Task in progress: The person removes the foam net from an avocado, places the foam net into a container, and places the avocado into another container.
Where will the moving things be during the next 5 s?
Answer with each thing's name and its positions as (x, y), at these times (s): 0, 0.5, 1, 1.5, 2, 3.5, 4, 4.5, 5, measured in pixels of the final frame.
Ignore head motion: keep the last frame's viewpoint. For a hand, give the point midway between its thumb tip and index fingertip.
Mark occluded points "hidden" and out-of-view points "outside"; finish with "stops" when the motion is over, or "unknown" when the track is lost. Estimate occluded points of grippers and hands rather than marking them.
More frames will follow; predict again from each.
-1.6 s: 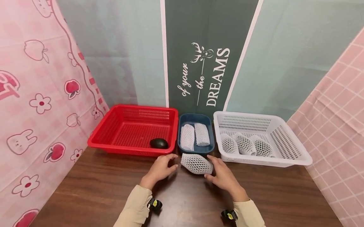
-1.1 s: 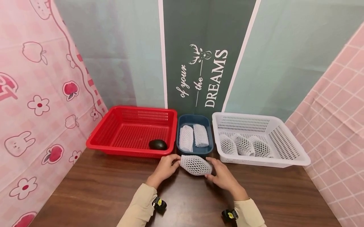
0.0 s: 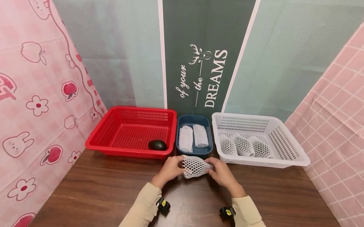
dark green avocado: (193, 167) (193, 166) (191, 167) (190, 167) (186, 167) (185, 167) (179, 168) (170, 167) (168, 168)
white foam net: (196, 167) (195, 166) (195, 166) (196, 168) (198, 168) (195, 168) (200, 169) (207, 170) (207, 169)
left hand: (188, 169) (185, 170) (188, 169) (187, 168) (184, 168) (187, 170) (183, 171) (174, 170) (172, 170)
right hand: (210, 169) (211, 169) (212, 171) (213, 171) (216, 172) (206, 170) (212, 171) (220, 172) (220, 170)

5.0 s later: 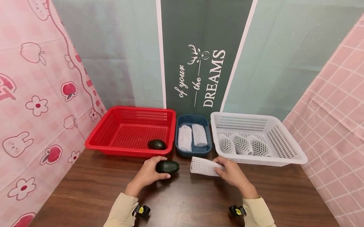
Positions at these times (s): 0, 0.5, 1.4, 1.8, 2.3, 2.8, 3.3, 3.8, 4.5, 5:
dark green avocado: (167, 167) (161, 167) (153, 169) (152, 169) (153, 167) (153, 159) (152, 148) (152, 144) (136, 126) (136, 126)
white foam net: (205, 167) (202, 161) (201, 132) (197, 135) stops
left hand: (171, 169) (165, 170) (157, 171) (156, 172) (156, 170) (156, 161) (154, 152) (154, 145) (153, 142) (157, 144)
right hand: (219, 169) (215, 163) (213, 135) (208, 139) (205, 144) (195, 147) (187, 150) (179, 150) (178, 150) (182, 151)

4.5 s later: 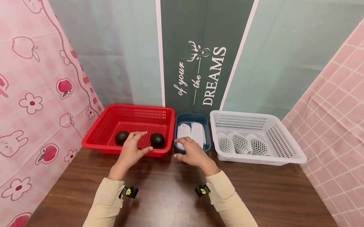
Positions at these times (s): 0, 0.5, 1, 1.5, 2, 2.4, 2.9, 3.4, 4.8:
left hand: (152, 142) (156, 144) (165, 144) (172, 147) (178, 148) (182, 150) (189, 155) (195, 160) (199, 166)
right hand: (178, 149) (181, 151) (191, 150) (203, 147) (214, 144) (223, 141) (228, 140) (228, 141) (224, 143)

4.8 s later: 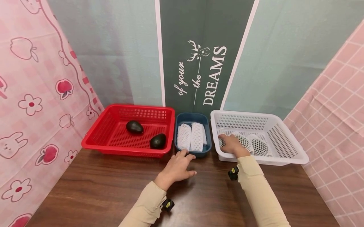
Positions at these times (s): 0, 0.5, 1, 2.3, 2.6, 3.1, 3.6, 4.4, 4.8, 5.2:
dark green avocado: (226, 143) (226, 137) (227, 136) (216, 140) (211, 143) (203, 152) (196, 160) (188, 166) stops
white foam net: (224, 141) (225, 135) (226, 135) (214, 138) (209, 141) (201, 150) (193, 158) (185, 166) stops
left hand: (199, 167) (198, 161) (194, 163) (180, 171) (176, 171) (169, 173) (162, 174) (156, 174) stops
right hand: (225, 143) (227, 137) (228, 136) (219, 138) (214, 142) (205, 151) (199, 160) (192, 168) (192, 169) (195, 167)

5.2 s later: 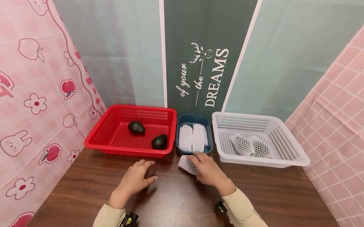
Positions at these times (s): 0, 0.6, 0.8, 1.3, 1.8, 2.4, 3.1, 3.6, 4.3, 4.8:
left hand: (158, 173) (166, 172) (172, 172) (179, 165) (181, 163) (186, 165) (190, 166) (189, 166) stops
right hand: (196, 168) (202, 167) (205, 166) (208, 165) (210, 167) (210, 165) (211, 167) (211, 167) (213, 169) (215, 169)

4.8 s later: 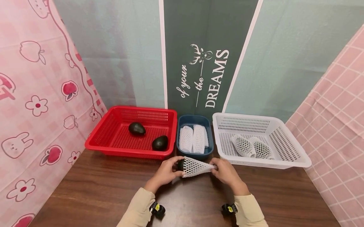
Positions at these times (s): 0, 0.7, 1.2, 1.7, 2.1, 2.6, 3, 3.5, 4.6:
dark green avocado: (188, 166) (187, 167) (188, 167) (186, 168) (182, 168) (174, 168) (174, 169) (165, 169) (150, 168)
white foam net: (197, 167) (197, 168) (195, 168) (195, 169) (199, 168) (204, 168) (202, 166) (197, 157) (191, 134)
left hand: (188, 168) (188, 169) (191, 168) (190, 170) (185, 171) (177, 171) (176, 173) (166, 172) (151, 171)
right hand: (216, 170) (212, 170) (204, 169) (205, 168) (210, 168) (217, 170) (215, 170) (208, 158) (201, 139)

